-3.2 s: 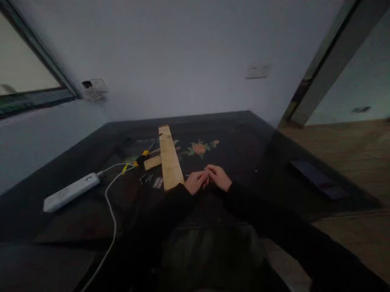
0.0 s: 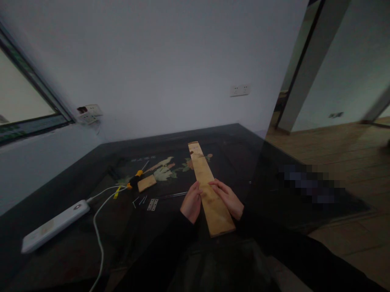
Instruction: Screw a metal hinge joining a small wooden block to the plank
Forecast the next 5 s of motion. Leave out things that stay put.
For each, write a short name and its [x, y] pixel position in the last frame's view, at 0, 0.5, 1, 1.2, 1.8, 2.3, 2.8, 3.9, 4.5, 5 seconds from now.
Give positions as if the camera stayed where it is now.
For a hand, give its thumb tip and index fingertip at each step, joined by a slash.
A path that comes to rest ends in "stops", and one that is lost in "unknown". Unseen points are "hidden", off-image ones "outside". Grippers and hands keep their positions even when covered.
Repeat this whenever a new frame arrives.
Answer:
yellow and black screwdriver: [138, 175] [138, 175] [139, 174] [139, 173] [171, 161] [207, 167] [222, 166] [224, 170] [218, 169] [223, 171]
small wooden block: [147, 182] [147, 182] [147, 182] [147, 182] [147, 182] [147, 182] [147, 182] [155, 185] [168, 175] [181, 170]
left hand: [203, 190]/[201, 182] [201, 195]/[196, 184] [153, 173]/[152, 166] [141, 177]/[138, 175] [171, 165]/[172, 166] [195, 177]/[192, 167] [133, 192]/[135, 190] [159, 186]/[158, 178] [171, 179]/[171, 171] [185, 174]/[184, 165]
right hand: [212, 187]/[208, 186] [212, 192]/[209, 185] [220, 182]/[217, 174] [215, 176]/[212, 174] [203, 168]/[200, 168] [207, 166]/[204, 170] [221, 168]/[221, 165] [223, 174]/[225, 167] [213, 175]/[213, 168] [203, 192]/[201, 180]

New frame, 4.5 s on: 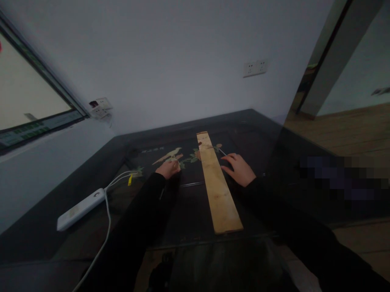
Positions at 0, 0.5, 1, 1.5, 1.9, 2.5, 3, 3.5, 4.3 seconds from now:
small wooden block: [175, 166] [189, 162] stops
metal hinge: [162, 195] [162, 195] [162, 195] [162, 195] [161, 196] [166, 192] [168, 191] [182, 177] [211, 170]
bunch of silver screws: [149, 192] [149, 192] [149, 192] [149, 192] [149, 192] [150, 192] [153, 192] [166, 191] [198, 180]
left hand: [179, 170]/[178, 162] [192, 165]/[192, 156] [188, 163]/[187, 155] [145, 185]/[147, 181] [151, 189]/[149, 186] [154, 191]/[153, 188] [154, 191]/[155, 189] [167, 192]/[168, 190] [198, 183]/[202, 179]
right hand: [222, 167]/[221, 160] [211, 184]/[209, 172] [214, 191]/[211, 177] [194, 192]/[189, 185] [158, 197]/[163, 187] [162, 198]/[165, 183] [166, 199]/[167, 186] [180, 186]/[181, 181] [208, 166]/[208, 167]

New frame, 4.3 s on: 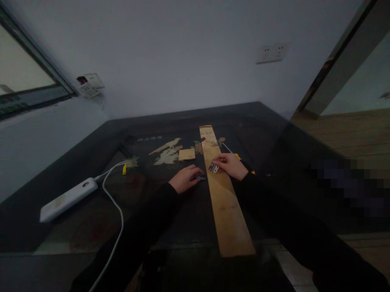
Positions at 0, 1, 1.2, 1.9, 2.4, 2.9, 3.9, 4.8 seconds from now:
single silver screw: hidden [194, 185] [194, 185] [194, 184] [194, 184] [196, 171] [201, 174] [208, 161]
left hand: [199, 180]/[203, 176] [193, 172]/[197, 171] [194, 173]/[197, 173] [195, 186]/[192, 186] [194, 185]/[194, 186] [197, 169]/[195, 170] [200, 176]/[202, 176] [208, 162]/[207, 160]

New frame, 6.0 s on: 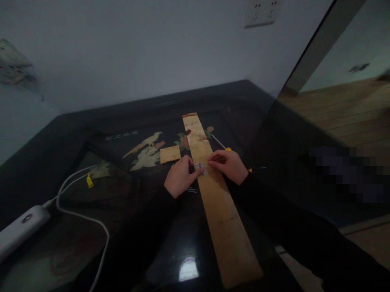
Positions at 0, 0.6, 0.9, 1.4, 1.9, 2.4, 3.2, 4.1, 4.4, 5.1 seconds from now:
left hand: [201, 170]/[194, 168] [196, 165]/[194, 166] [194, 166]/[191, 166] [191, 166]/[192, 164] [194, 178]/[193, 166] [194, 174]/[193, 164] [197, 171]/[195, 161] [197, 171]/[198, 162] [198, 166]/[198, 161] [198, 166]/[194, 162]
right hand: [209, 162]/[208, 161] [208, 163]/[206, 162] [210, 161]/[207, 160] [211, 161]/[207, 159] [211, 161]/[207, 160] [211, 161]/[206, 160] [211, 161]/[206, 160] [210, 161]/[206, 160] [210, 161]/[206, 160] [209, 152]/[208, 156]

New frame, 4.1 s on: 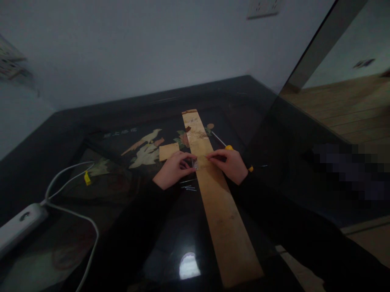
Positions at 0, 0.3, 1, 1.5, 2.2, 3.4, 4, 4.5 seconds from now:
yellow and black screwdriver: [230, 148] [230, 148] [230, 148] [230, 148] [230, 148] [232, 152] [209, 132] [207, 138]
single silver screw: [207, 157] [207, 157] [209, 154] [197, 154] [193, 159] [195, 161] stops
left hand: [196, 169]/[197, 160] [198, 164]/[198, 159] [198, 164]/[194, 160] [197, 163]/[192, 158] [193, 163]/[194, 159] [194, 160]/[194, 159] stops
right hand: [210, 159]/[206, 158] [210, 159]/[206, 158] [208, 150]/[208, 154] [196, 150]/[198, 154] [190, 158]/[192, 158] [234, 161]/[237, 153] [220, 131]/[222, 133] [220, 135]/[220, 135]

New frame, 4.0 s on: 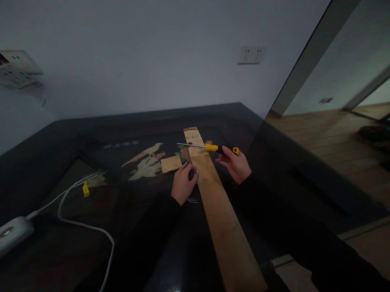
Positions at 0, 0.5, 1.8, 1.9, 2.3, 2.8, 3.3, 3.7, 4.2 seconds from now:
yellow and black screwdriver: [212, 148] [211, 153] [236, 154] [236, 155] [233, 155] [214, 143] [217, 140] [221, 139] [221, 139]
single silver screw: [197, 173] [199, 173] [200, 172] [201, 172] [201, 172] [201, 171] [205, 168] [209, 165] [209, 165]
left hand: [197, 173]/[198, 172] [199, 172]/[198, 174] [201, 173]/[198, 174] [201, 173]/[198, 174] [201, 173]/[198, 174] [201, 172]/[198, 173] [199, 171]/[193, 159] [199, 171]/[192, 159] [202, 176]/[199, 165]
right hand: [222, 148]/[223, 150] [223, 151]/[222, 151] [251, 141]/[245, 144] [250, 142]/[245, 145] [245, 143]/[242, 144] [215, 134]/[212, 125] [215, 129]/[215, 122] stops

